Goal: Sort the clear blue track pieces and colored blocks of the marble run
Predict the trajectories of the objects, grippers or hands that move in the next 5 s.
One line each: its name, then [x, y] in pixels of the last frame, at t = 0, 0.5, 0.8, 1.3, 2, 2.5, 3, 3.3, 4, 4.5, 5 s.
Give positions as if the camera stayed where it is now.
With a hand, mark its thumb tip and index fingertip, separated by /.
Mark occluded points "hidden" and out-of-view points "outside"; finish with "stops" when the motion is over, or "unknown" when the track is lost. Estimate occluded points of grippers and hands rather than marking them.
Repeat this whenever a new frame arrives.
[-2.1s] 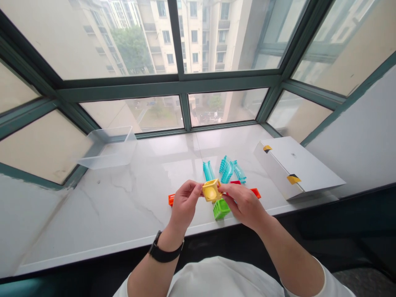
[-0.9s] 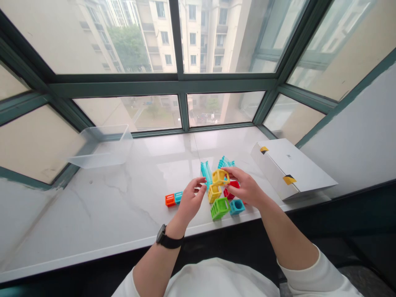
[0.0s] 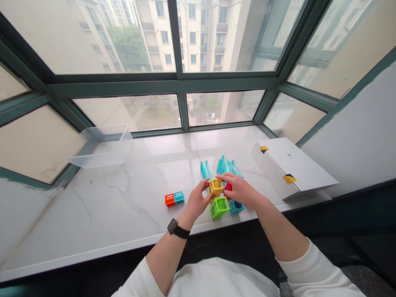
blue cube block: [179, 197] [179, 197] [179, 197] [179, 197] [179, 197] [179, 197] [181, 202] [180, 202] [181, 203] [193, 206] [194, 213]
left hand: [215, 195]/[210, 180] [215, 195]/[213, 183] [216, 194]/[214, 185] [217, 195]/[215, 186] [212, 195]/[209, 183] [174, 196]/[175, 192] [175, 201]/[178, 198] [175, 201]/[178, 198] [170, 196]/[178, 196] [158, 204]/[176, 194] [190, 212]/[193, 200]
right hand: [226, 190]/[215, 178] [226, 190]/[215, 178] [225, 190]/[215, 178] [225, 190]/[214, 177] [225, 190]/[214, 176] [220, 192]/[208, 183] [185, 214]/[179, 201] [183, 209]/[180, 196] [184, 211]/[184, 200] [201, 214]/[201, 198] [207, 218]/[202, 203]

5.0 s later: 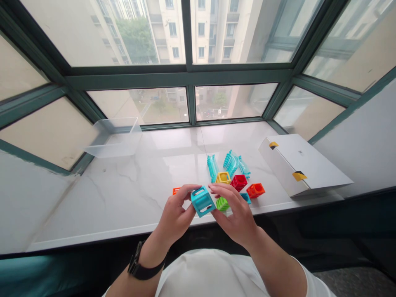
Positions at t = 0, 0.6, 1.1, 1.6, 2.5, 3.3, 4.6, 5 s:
blue cube block: [203, 201] [202, 204] [211, 207] [223, 191] [257, 191] [248, 195] stops
left hand: [199, 200]/[202, 189] [203, 203]/[204, 193] [209, 205]/[213, 194] [216, 199]/[218, 181] [254, 242]/[264, 226] [247, 229]/[247, 204] [200, 202]/[202, 204] [174, 199]/[177, 186]
right hand: [215, 206]/[212, 191] [216, 208]/[216, 189] [223, 214]/[220, 196] [233, 197]/[230, 182] [263, 198]/[258, 183] [254, 201]/[249, 187] [262, 196]/[258, 183] [232, 197]/[225, 191]

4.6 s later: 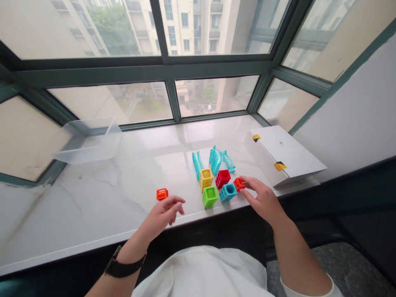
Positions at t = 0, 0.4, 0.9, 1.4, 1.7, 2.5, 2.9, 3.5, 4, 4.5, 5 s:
orange cube block: [162, 194] [162, 195] [170, 191] [181, 200] [195, 198] [255, 177] [248, 177] [245, 178] stops
left hand: [181, 203]/[184, 204] [158, 202]/[161, 188] [168, 200]/[166, 187] [180, 211]/[177, 192] [194, 209]/[190, 191] [232, 206]/[243, 196] [247, 205]/[248, 188] [248, 200]/[247, 185] [247, 200]/[245, 187] [251, 210]/[253, 193] [163, 200]/[164, 190]
right hand: [243, 190]/[239, 178] [209, 196]/[200, 191] [189, 207]/[179, 200] [190, 208]/[186, 195] [200, 206]/[197, 184] [257, 182]/[260, 169] [252, 181]/[251, 169] [250, 182]/[245, 170] [251, 182]/[244, 170] [248, 182]/[245, 169] [239, 178]/[238, 165]

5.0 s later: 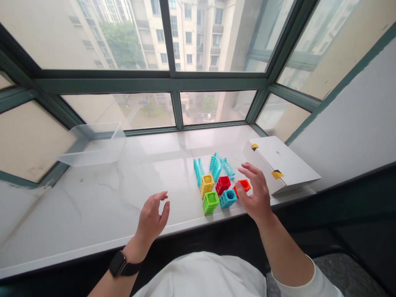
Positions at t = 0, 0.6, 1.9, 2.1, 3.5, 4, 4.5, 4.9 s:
yellow cube block: [208, 181] [208, 181] [208, 181] [208, 181] [208, 181] [195, 194] [176, 197] [173, 193]
yellow cube block: [206, 188] [206, 188] [206, 188] [206, 188] [206, 188] [192, 200] [167, 202] [166, 200]
yellow cube block: [204, 194] [204, 194] [204, 194] [204, 194] [204, 194] [188, 205] [161, 208] [162, 204]
green block stack: [211, 202] [211, 202] [211, 202] [211, 202] [164, 198] [166, 188] [158, 191] [158, 191]
left hand: [166, 203]/[168, 194] [168, 208]/[169, 200] [169, 209]/[171, 203] [169, 209]/[171, 203] [161, 203]/[159, 194] [167, 193]/[162, 186] [163, 213]/[163, 198] [163, 206]/[160, 196]
right hand: [240, 183]/[239, 171] [176, 212]/[170, 204] [176, 214]/[169, 207] [176, 211]/[167, 207] [199, 191]/[195, 178] [201, 196]/[193, 189] [178, 203]/[175, 194] [181, 194]/[174, 189]

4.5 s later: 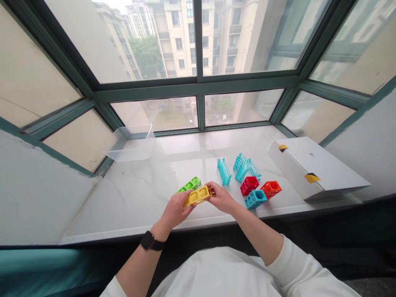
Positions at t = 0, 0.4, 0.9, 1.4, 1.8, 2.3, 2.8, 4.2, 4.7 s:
yellow cube block: [205, 192] [200, 189] [202, 188] [202, 188] [202, 188] [200, 183] [197, 187] [208, 190] [208, 190]
yellow cube block: [196, 196] [193, 194] [195, 193] [195, 193] [195, 193] [194, 193] hidden [201, 186] [201, 186]
yellow cube block: [189, 201] [188, 199] [186, 199] [187, 198] [189, 198] [189, 198] [183, 194] [179, 203] [178, 201]
blue cube block: [259, 196] [259, 196] [259, 196] [249, 201] [205, 200] [200, 202] [198, 197] hidden hidden
blue cube block: [251, 201] [251, 201] [248, 203] [245, 205] [196, 208] [192, 208] [189, 198] [185, 202] [185, 200]
green block stack: [192, 184] [192, 184] [192, 184] [192, 184] [192, 184] [194, 184] [197, 180] [208, 181] [208, 181]
green cube block: hidden hidden hidden hidden hidden hidden [177, 188] [173, 198] [172, 195]
left hand: [193, 205]/[192, 192] [191, 200]/[188, 191] [189, 199]/[184, 187] [191, 198]/[185, 186] [193, 200]/[189, 187] [194, 215]/[190, 189] [191, 201]/[180, 187] [177, 198]/[176, 190] [169, 201]/[170, 188]
right hand: [207, 198]/[204, 189] [206, 191]/[200, 185] [223, 191]/[221, 181] [254, 203]/[242, 196] [208, 205]/[201, 193] [202, 210]/[190, 188] [195, 207]/[194, 182] [181, 207]/[176, 192] [177, 204]/[175, 189]

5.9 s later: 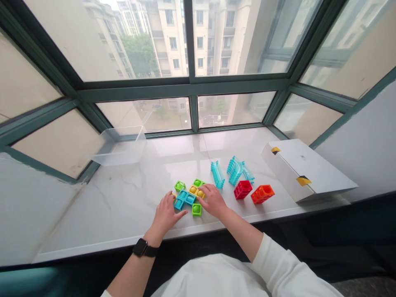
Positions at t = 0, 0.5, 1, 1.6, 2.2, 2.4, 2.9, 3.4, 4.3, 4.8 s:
yellow cube block: [173, 198] [168, 200] [173, 195] [180, 188] [182, 187] [182, 187] [180, 190] stops
blue cube block: [190, 199] [180, 199] [192, 200] [208, 201] [204, 205] stops
blue cube block: [181, 200] [173, 206] [174, 200] [188, 200] stops
orange cube block: [267, 191] [267, 191] [267, 191] [267, 191] [267, 191] [267, 191] [267, 191] [267, 191] [257, 194] [229, 196]
orange block stack: [259, 196] [259, 196] [259, 196] [259, 196] [259, 196] [259, 196] [259, 196] [259, 196] [247, 198] [214, 199]
red cube block: [243, 189] [243, 189] [243, 189] [243, 189] [241, 190] [239, 192] [204, 191] [193, 184] stops
red cube block: hidden hidden hidden hidden hidden hidden [192, 199] [180, 208] stops
red cube block: hidden hidden hidden hidden hidden hidden hidden hidden [166, 182] [184, 178]
left hand: [182, 207]/[176, 197] [171, 208]/[170, 202] [174, 200]/[173, 195] [181, 191]/[179, 178] [191, 190]/[189, 178] [185, 190]/[183, 179] [192, 203]/[191, 191] [178, 214]/[181, 200] [170, 178]/[168, 180] [187, 169]/[186, 175]
right hand: [199, 197]/[197, 189] [182, 205]/[178, 201] [177, 208]/[173, 194] [210, 208]/[210, 197] [242, 189]/[239, 177] [244, 192]/[237, 184] [201, 198]/[201, 188] [197, 189]/[197, 176] [255, 196]/[254, 186] [225, 201]/[225, 189]

